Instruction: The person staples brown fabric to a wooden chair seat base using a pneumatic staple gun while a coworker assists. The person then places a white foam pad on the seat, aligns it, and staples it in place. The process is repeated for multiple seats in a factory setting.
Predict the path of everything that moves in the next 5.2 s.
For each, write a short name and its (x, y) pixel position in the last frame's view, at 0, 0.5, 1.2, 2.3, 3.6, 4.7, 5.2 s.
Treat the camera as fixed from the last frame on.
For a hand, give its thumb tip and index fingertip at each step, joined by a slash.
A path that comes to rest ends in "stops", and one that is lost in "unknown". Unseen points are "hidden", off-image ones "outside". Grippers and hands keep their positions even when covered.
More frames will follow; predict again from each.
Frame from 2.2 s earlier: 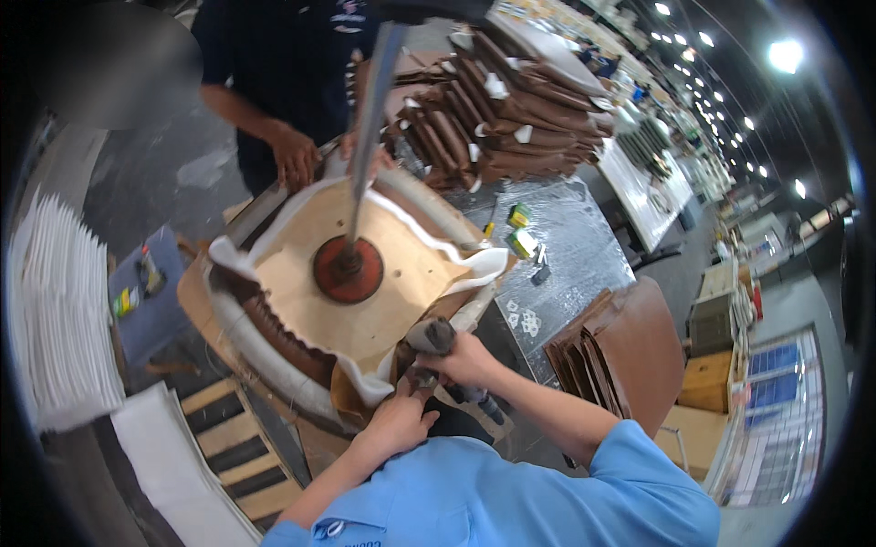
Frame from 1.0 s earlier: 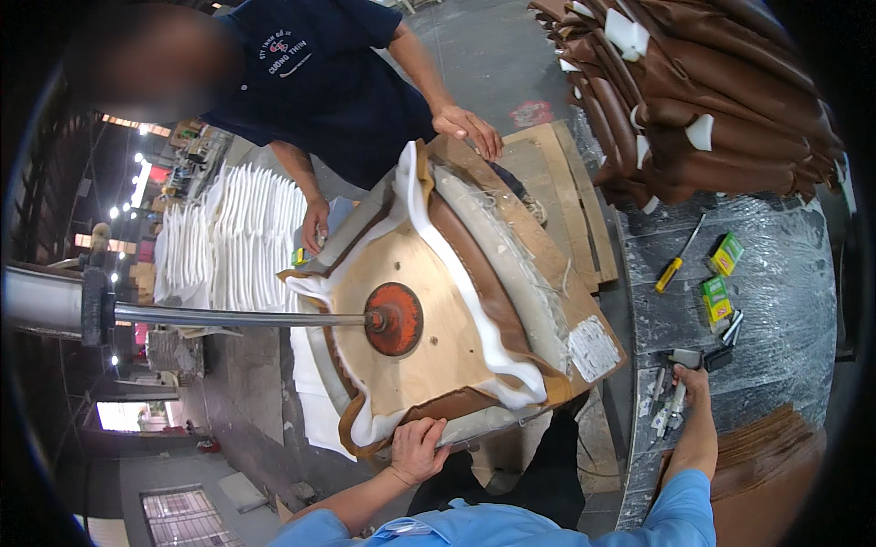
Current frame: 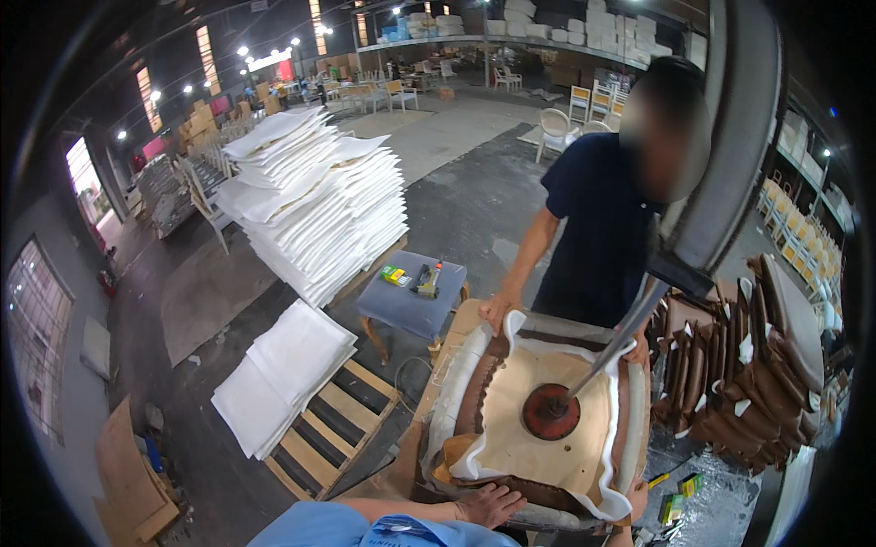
brown upholstered chair seat: (545, 418) (535, 426) (544, 427) (609, 287) (609, 287) (609, 287) hidden
padded square seat mold: (452, 397) (445, 396) (504, 503) (564, 438) (592, 453) (611, 430) (566, 434)
left hand: (511, 518)/(530, 498) (497, 515)/(516, 498) (499, 515)/(513, 502) (529, 507)/(532, 486) (562, 525)/(586, 509) (615, 515)/(623, 478) (562, 533)/(573, 495)
right hand: (635, 472)/(639, 480) (631, 470)/(633, 480) (626, 483)/(626, 493) (631, 517)/(631, 513) outside unknown

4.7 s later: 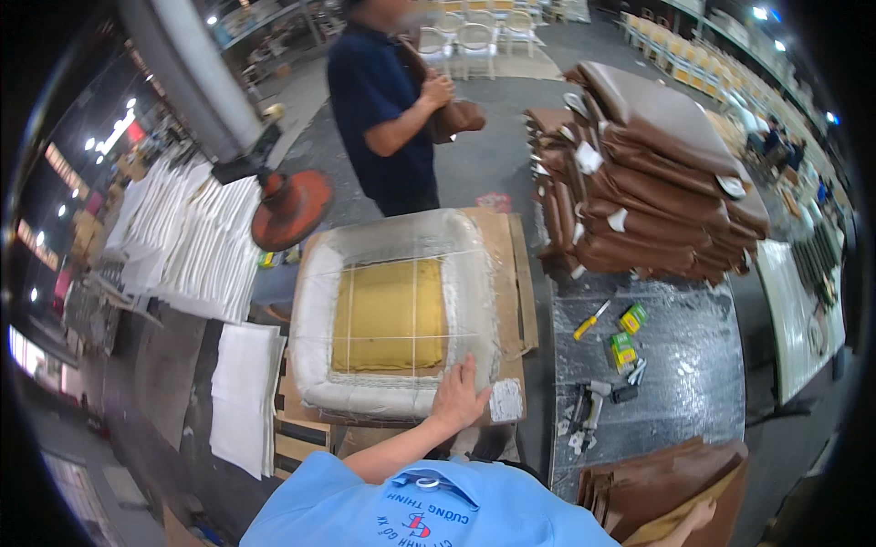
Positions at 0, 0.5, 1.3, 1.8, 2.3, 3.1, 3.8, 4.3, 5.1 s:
padded square seat mold: (393, 317) (346, 344) (344, 344) (337, 344) (301, 359) (301, 359) hidden hidden hidden
brown leather sheet with tan backing: (684, 509) (675, 462) (690, 408) (514, 469) (166, 505) (118, 499) (309, 365) (331, 340) (331, 354)
left hand: (490, 387)/(468, 349) (440, 429)/(423, 389) (394, 459)/(390, 419) (357, 455)/(352, 428) (378, 422)/(375, 368) (182, 453)/(199, 455) (220, 313)/(229, 317) (246, 325)/(239, 316) (277, 413)/(280, 416)
right hand: (716, 486)/(718, 493) (747, 446)/(753, 454) (774, 404)/(775, 391) (700, 415)/(691, 413) (410, 504)/(411, 482) outside/(466, 546) (371, 247)/(370, 239) (402, 214)/(406, 193) (496, 355)/(500, 362)

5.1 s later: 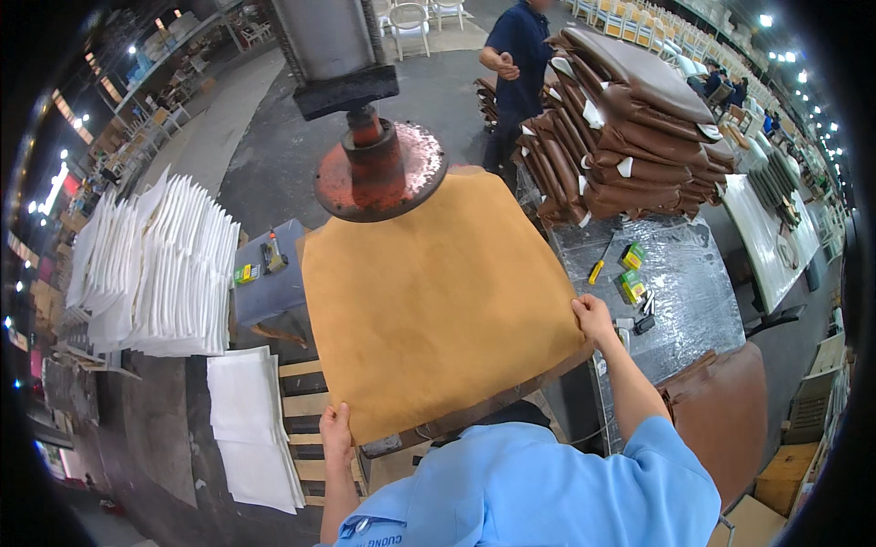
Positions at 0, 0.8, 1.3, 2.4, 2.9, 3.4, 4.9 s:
brown leather sheet with tan backing: (435, 308) (450, 298) (415, 285) (419, 290) (438, 308) (430, 310) (430, 303)
left hand: (343, 397)/(347, 399) (281, 312)/(286, 326) (296, 230)/(303, 245) (301, 213)/(307, 227) (301, 300)/(309, 309) (308, 328)/(312, 337) (337, 392)/(346, 399)
right hand: (569, 298)/(571, 305) (534, 213)/(533, 228) (461, 173)/(469, 178) (462, 177)/(467, 184) (525, 232)/(525, 251) (550, 277)/(551, 288) (556, 255)/(559, 267)

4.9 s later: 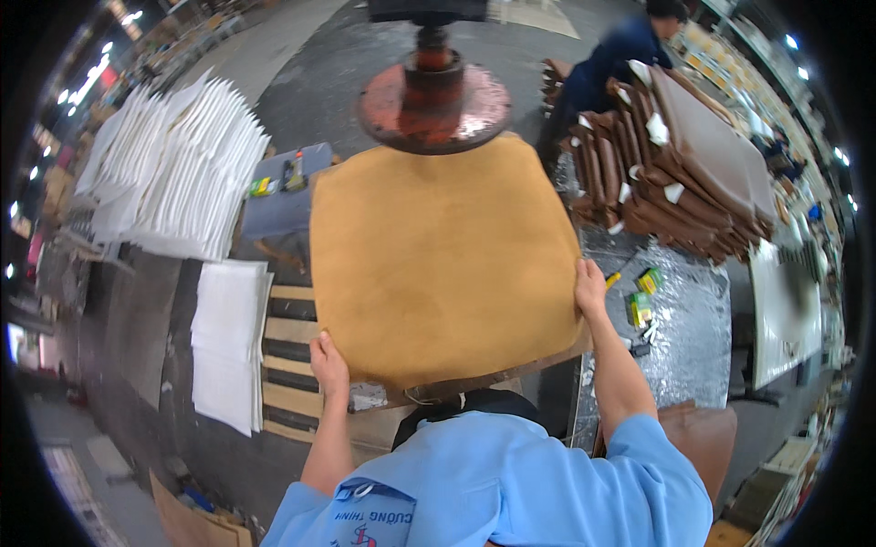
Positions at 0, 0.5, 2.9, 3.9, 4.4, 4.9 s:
brown leather sheet with tan backing: (441, 263) (401, 270) hidden hidden hidden (405, 272)
plywood seat base with white foam: (230, 312) (230, 312) (222, 315) (230, 309) (195, 297) (194, 319)
left hand: (321, 329)/(327, 337) (329, 334)/(336, 339) (218, 340)/(218, 335) (238, 344)/(231, 324) (186, 314)/(182, 306) (159, 327)/(160, 319)
right hand: (579, 255)/(577, 267) (481, 324)/(477, 285) unknown

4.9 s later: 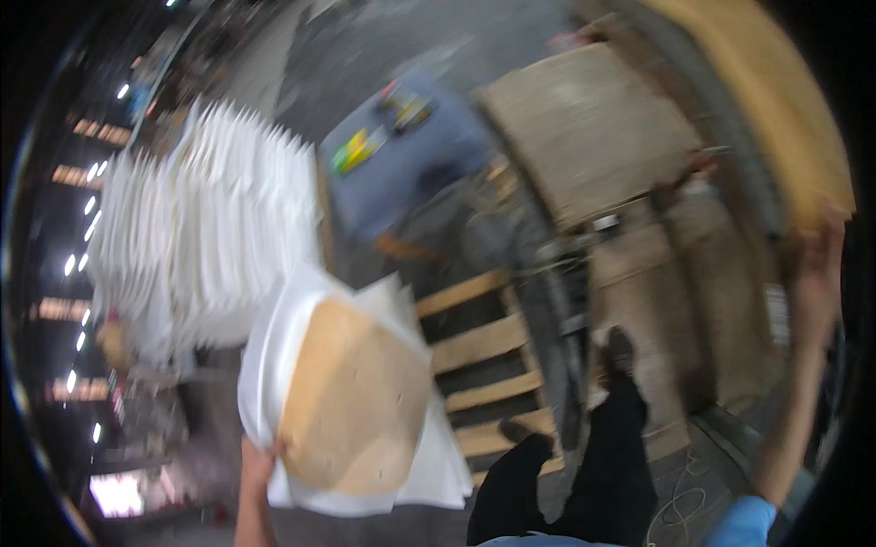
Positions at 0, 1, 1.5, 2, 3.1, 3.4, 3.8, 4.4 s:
brown leather sheet with tan backing: (766, 96) hidden hidden (752, 72) hidden hidden hidden hidden
plywood seat base with white foam: (345, 397) (573, 445) (666, 428) (675, 443) hidden hidden hidden hidden
left hand: (284, 441)/(278, 425) (564, 543)/(517, 520) (653, 515)/(602, 507) (689, 530)/(641, 537) unknown
right hand: (807, 230)/(818, 197) (802, 224)/(792, 164) (664, 30)/outside outside unknown

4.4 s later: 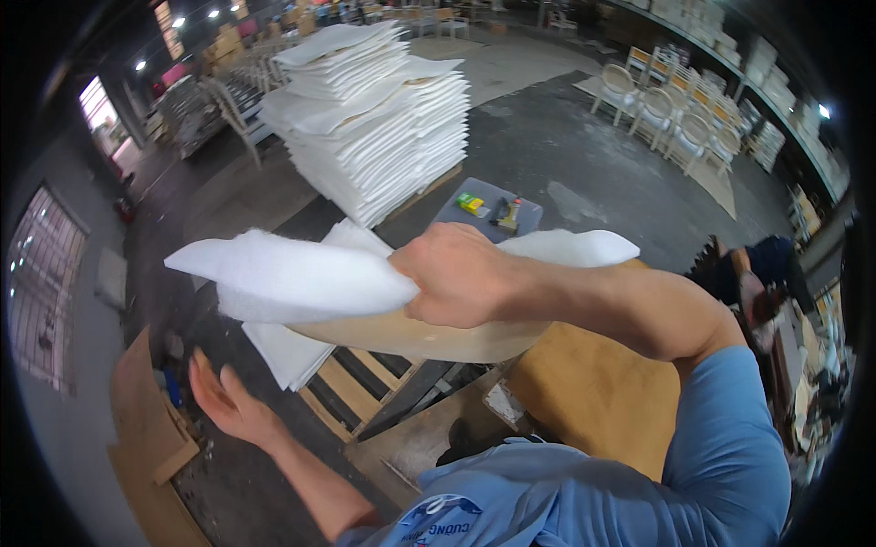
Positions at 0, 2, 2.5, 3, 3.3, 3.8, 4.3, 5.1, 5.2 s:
plywood seat base with white foam: (390, 298) (631, 366) (642, 360) (687, 341) (682, 348) (663, 352) (686, 316) (713, 241) (713, 241)
left hand: (224, 368)/(192, 357) (545, 332)/(556, 333) (554, 314)/(551, 306) (613, 244)/(615, 252) (586, 288)/(579, 273) (552, 306)/(547, 289) (610, 198)/(616, 214) (663, 131)/(666, 146) (664, 129)/(667, 143)
right hand: (411, 302)/(390, 282) (671, 408)/(666, 406) (684, 411)/(688, 402) (754, 360)/(748, 360) (737, 390)/(739, 379) (706, 404)/(714, 390) (749, 304)/(756, 299) (791, 239)/(778, 233) (790, 240)/(776, 233)

